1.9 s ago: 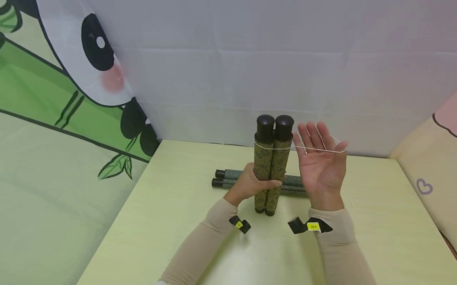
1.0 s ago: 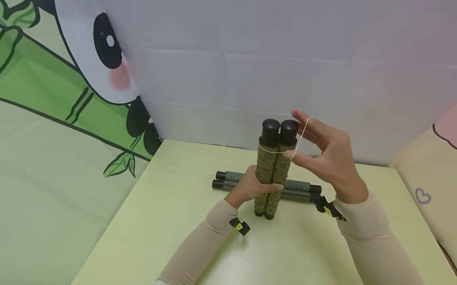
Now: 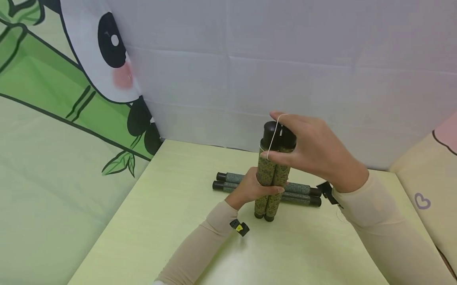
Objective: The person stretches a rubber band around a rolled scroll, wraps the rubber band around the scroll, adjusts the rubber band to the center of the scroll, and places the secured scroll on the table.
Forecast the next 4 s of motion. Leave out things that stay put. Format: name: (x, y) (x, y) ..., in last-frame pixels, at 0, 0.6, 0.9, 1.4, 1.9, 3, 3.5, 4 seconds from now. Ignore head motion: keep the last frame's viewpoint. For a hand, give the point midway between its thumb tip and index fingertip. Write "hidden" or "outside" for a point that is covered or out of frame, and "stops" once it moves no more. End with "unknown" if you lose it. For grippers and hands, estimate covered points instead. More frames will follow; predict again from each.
white rubber band: (271, 145) (266, 138) (264, 138) (268, 149) (276, 157) stops
right hand: (261, 140) (259, 131) (256, 132) (261, 142) (264, 152) (252, 144) (250, 152) (250, 152)

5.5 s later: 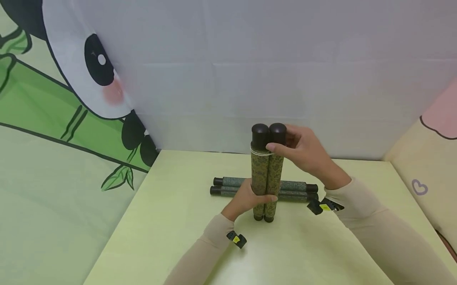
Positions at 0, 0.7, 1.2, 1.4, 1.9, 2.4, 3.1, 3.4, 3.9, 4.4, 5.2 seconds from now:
pair of yellow-green patterned scrolls: (266, 175) (269, 176) (268, 184) (270, 189) (270, 189) (272, 194) (274, 186) (273, 187) (272, 190) (271, 195) (273, 194)
white rubber band: (264, 153) (268, 137) (267, 133) (266, 137) (268, 141) (270, 142) (271, 142) (270, 143) (268, 144) (267, 151) (269, 151)
left hand: (271, 188) (273, 191) (273, 190) (275, 193) (276, 193) (277, 197) (279, 188) (278, 189) (277, 192) stops
right hand: (260, 142) (255, 124) (255, 128) (255, 134) (254, 141) (259, 134) (256, 142) (260, 135) (256, 140) (257, 146) (256, 150)

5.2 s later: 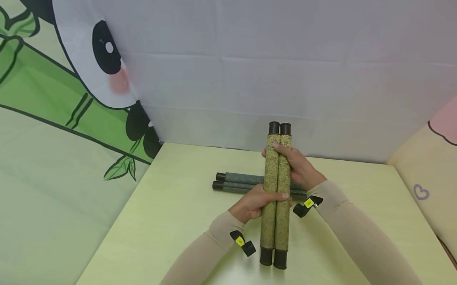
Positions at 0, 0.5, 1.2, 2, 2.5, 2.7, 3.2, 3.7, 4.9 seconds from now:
pair of yellow-green patterned scrolls: (277, 191) (276, 190) (275, 188) (274, 185) (268, 185) (268, 185) (273, 188) stops
white rubber band: (274, 148) (276, 150) (271, 151) (271, 150) (265, 155) (265, 155) (273, 158) (267, 157) (269, 164)
left hand: (281, 192) (280, 193) (280, 189) (279, 186) (274, 186) (273, 185) (277, 190) (276, 188) (276, 192)
right hand: (261, 147) (262, 139) (259, 149) (260, 139) (255, 154) (255, 153) (260, 140) (257, 154) (257, 152)

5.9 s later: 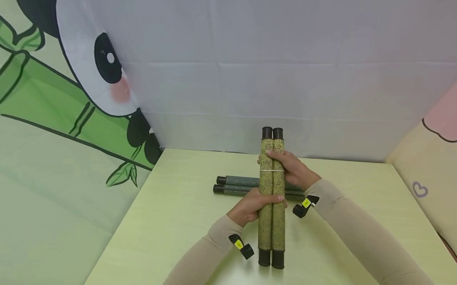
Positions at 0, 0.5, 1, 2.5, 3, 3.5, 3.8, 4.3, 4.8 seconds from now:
pair of yellow-green patterned scrolls: (272, 193) (270, 190) (270, 187) (275, 179) (276, 180) (273, 176) stops
white rubber band: (271, 170) (266, 169) (267, 166) (273, 162) (275, 164) (271, 159) (269, 161) stops
right hand: (258, 152) (256, 165) (258, 161) (260, 160) (267, 146) (258, 151) (257, 157) stops

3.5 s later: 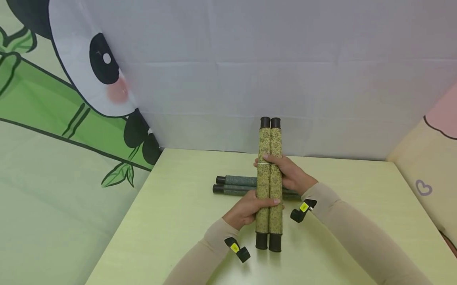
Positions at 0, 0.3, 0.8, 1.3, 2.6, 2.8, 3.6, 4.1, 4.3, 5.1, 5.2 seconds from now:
pair of yellow-green patterned scrolls: (269, 181) (269, 184) (268, 182) (265, 183) (267, 188) (266, 185) (265, 186) (263, 186) (263, 185) (267, 191) (267, 190)
white rubber band: (268, 164) (266, 165) (265, 167) (263, 168) (268, 178) (265, 175) (263, 175) (262, 176) (263, 176) (266, 182) (264, 181)
left hand: (273, 197) (272, 198) (272, 197) (269, 199) (270, 206) (269, 203) (269, 201) (266, 201) (266, 202) (271, 210) (271, 209)
right hand: (255, 155) (253, 161) (255, 161) (255, 162) (254, 158) (251, 161) (254, 166) (264, 172) (262, 173) (252, 170) (252, 172)

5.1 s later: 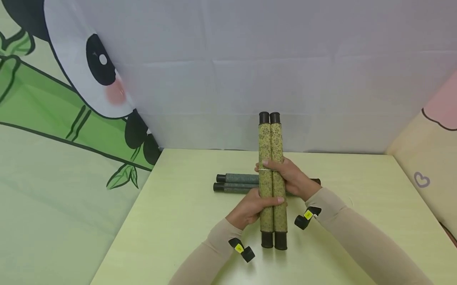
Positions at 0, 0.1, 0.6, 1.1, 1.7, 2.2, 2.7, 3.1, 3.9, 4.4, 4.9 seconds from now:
pair of yellow-green patterned scrolls: (271, 178) (272, 178) (272, 180) (267, 177) (253, 167) (257, 167) (258, 165) (260, 168) (260, 177) (260, 171) (263, 160)
white rubber band: (269, 170) (268, 170) (268, 173) (267, 172) (251, 162) (256, 164) (258, 165) (264, 168) (263, 177) (259, 171) (261, 159)
left hand: (277, 196) (277, 195) (277, 195) (273, 192) (263, 176) (265, 175) (272, 187) (260, 183) (260, 179) (256, 173) (258, 163)
right hand: (255, 160) (255, 162) (254, 170) (264, 162) (266, 186) (266, 188) (272, 185) (282, 181) (283, 182) (293, 166) (308, 180)

